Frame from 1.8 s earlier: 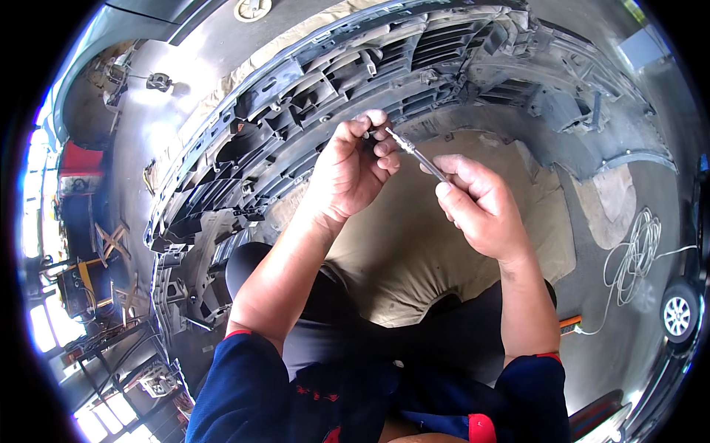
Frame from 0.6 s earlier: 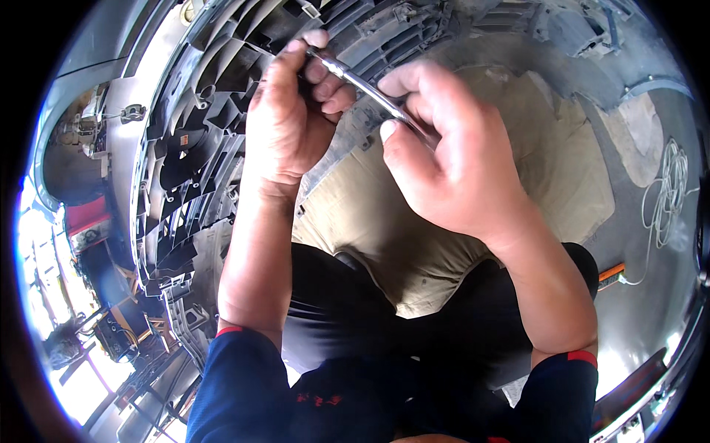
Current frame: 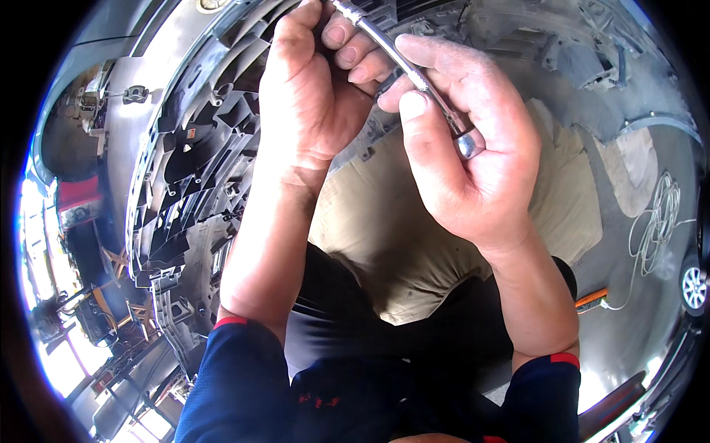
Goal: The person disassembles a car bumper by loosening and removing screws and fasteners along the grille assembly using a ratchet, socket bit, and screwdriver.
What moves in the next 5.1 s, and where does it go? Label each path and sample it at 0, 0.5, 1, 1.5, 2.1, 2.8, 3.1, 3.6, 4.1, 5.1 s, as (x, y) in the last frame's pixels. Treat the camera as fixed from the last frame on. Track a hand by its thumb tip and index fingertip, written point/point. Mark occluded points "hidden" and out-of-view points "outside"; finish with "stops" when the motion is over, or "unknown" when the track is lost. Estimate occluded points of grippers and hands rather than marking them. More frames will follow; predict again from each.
ratchet wrench with extension and bit: (422, 83) (417, 51) (391, 22) (410, 23) (424, 35) (431, 34) (426, 31) (427, 33) (429, 38) (426, 25)
small black screw: (322, 29) (317, 3) outside hidden hidden outside stops
left hand: outside outside outside (381, 18)/(435, 24) (390, 5)/(415, 21) outside/(376, 33) outside/(372, 38) outside/(407, 9) outside/(410, 8) outside
right hand: (414, 97)/(408, 45) (402, 58)/(388, 10) (392, 34)/outside (432, 3)/(424, 18) (442, 102)/(443, 27) (448, 67)/(452, 12) (425, 82)/(440, 64) (428, 68)/(454, 43) (427, 62)/(437, 45) (383, 36)/(403, 27)

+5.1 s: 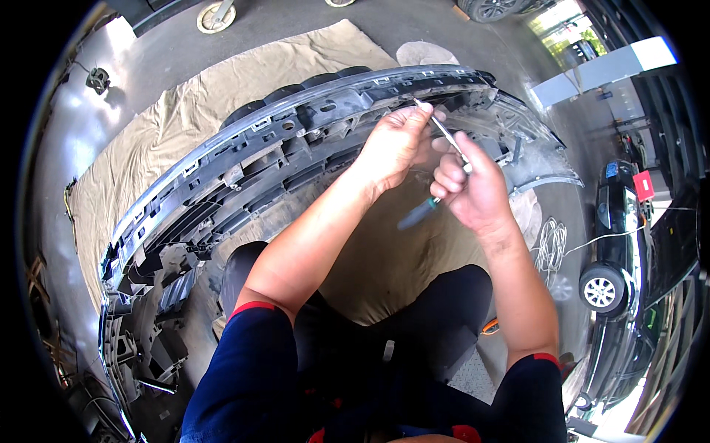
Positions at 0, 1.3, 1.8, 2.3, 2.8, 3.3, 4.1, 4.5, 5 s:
ratchet wrench with extension and bit: (453, 144) (449, 146) (435, 135) (440, 147) (431, 128) (431, 126) (440, 138) (435, 135) (434, 130)
left hand: (428, 105)/(441, 121) (426, 105)/(438, 125) (422, 103)/(435, 120) (418, 102)/(430, 118) (385, 97)/(405, 110) (380, 98)/(404, 110) (384, 101)/(406, 114) stops
right hand: (442, 145)/(442, 141) (440, 144)/(431, 150) (442, 136)/(436, 148) (436, 141)/(434, 142) (430, 142)/(428, 133) (431, 139)/(425, 129) (435, 136)/(435, 125) (432, 141)/(432, 135) (436, 141)/(432, 129)

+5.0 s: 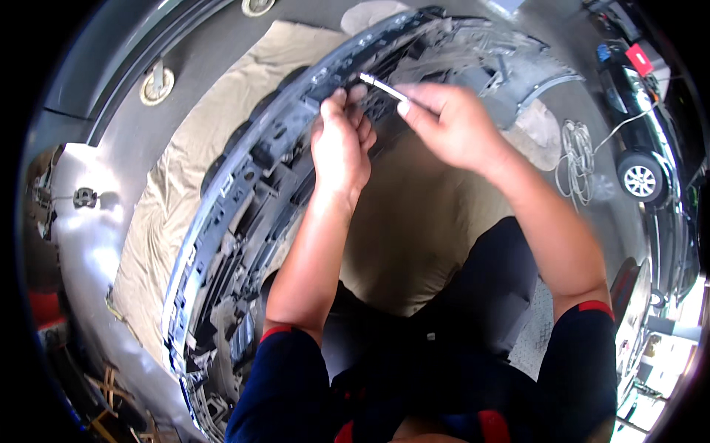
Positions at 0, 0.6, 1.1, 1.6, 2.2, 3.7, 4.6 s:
ratchet wrench with extension and bit: (399, 96) (451, 134) (462, 118) (492, 108) (476, 83) (454, 59) (446, 67)
small black screw: hidden (394, 124) (417, 103) (460, 97) (423, 51) hidden hidden
left hand: (338, 93)/(366, 95) (384, 105)/(397, 105) (410, 92)/(427, 102) (450, 82)/(465, 93) (412, 51)/(427, 63) (423, 39)/(439, 47) (417, 40)/(426, 50)
right hand: (407, 107)/(398, 95) (458, 143)/(450, 129) (472, 124)/(461, 118) (502, 112)/(490, 113) (478, 102)/(468, 72) (461, 66)/(454, 57) (452, 65)/(448, 54)

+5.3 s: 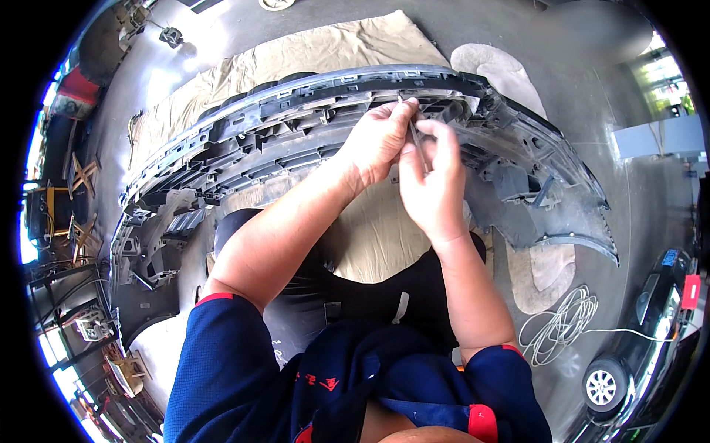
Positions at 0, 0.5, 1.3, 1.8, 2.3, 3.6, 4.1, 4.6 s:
ratchet wrench with extension and bit: (418, 144) (420, 139) (418, 133) (407, 135) (408, 139) (407, 136) (409, 129) (444, 177)
left hand: (412, 93)/(420, 112) (414, 99)/(415, 117) (413, 95)/(416, 113) (410, 96)/(409, 113) (400, 95)/(401, 107) (408, 101)/(410, 107) (412, 98)/(412, 106) (395, 134)/(404, 128)
right hand: (412, 142)/(420, 126) (437, 131)/(420, 128) (422, 138)/(415, 129) (414, 137)/(415, 125) (407, 134)/(407, 124) (405, 139)/(413, 118) (413, 135)/(407, 122) (447, 197)/(447, 176)

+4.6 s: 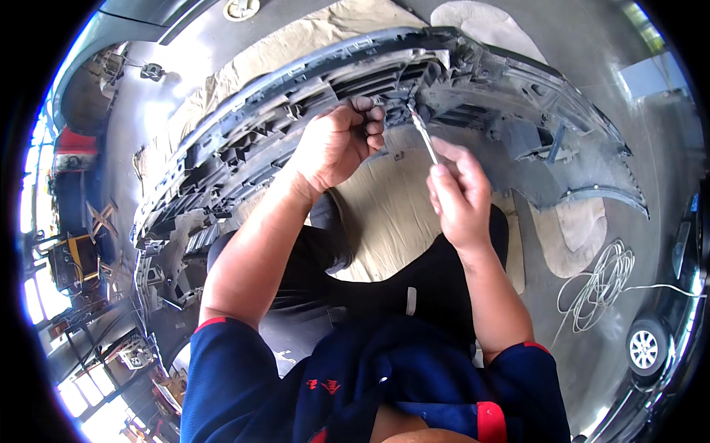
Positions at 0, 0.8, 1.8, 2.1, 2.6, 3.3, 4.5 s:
ratchet wrench with extension and bit: (429, 147) (467, 191) (457, 201) (460, 204) (474, 212) (501, 183) (505, 154)
small black screw: hidden hidden (429, 156) (433, 157) (443, 163) (477, 140) (484, 120)
left hand: (365, 113)/(372, 104) (405, 132)/(416, 142) (426, 147)/(434, 150) (431, 150)/(436, 153) (441, 155)/(439, 158) (477, 130)/(479, 134) (483, 110)/(488, 116)
right hand: (437, 169)/(432, 145) (472, 214)/(471, 186) (466, 226)/(460, 198) (468, 226)/(463, 199) (475, 224)/(474, 197) (504, 197)/(502, 180) (511, 168)/(506, 153)

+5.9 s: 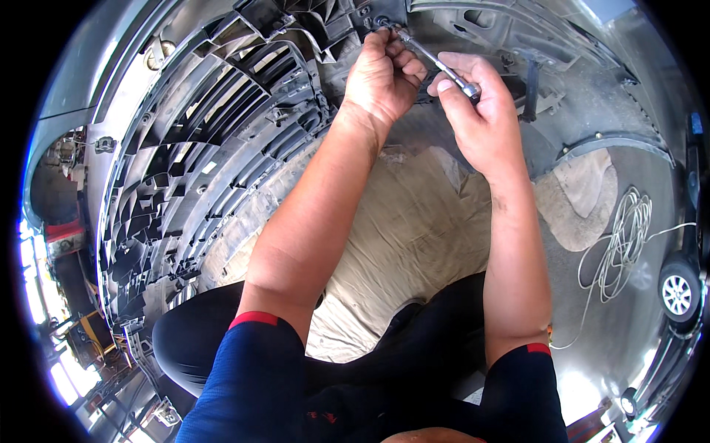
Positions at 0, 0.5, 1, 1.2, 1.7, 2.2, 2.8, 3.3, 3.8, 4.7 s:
ratchet wrench with extension and bit: (446, 70) (440, 66) (456, 83) (456, 72) (450, 68) (439, 72) (441, 69) (425, 73) (437, 70) (438, 66)
left hand: (389, 26)/(392, 37) (386, 27)/(389, 36) (433, 43)/(439, 68) (425, 42)/(438, 63) (418, 38)/(418, 59) (411, 34)/(424, 53) (416, 33)/(428, 56) (402, 32)/(409, 58) (406, 34)/(418, 58) (406, 33)/(411, 52)
right hand: (443, 82)/(441, 64) (440, 77)/(439, 59) (459, 60)/(458, 62) (449, 79)/(450, 60) (447, 76)/(445, 80) (442, 78)/(437, 77) (448, 69)/(434, 71) (430, 71)/(421, 75) (443, 71)/(428, 71) (423, 73)/(423, 63)

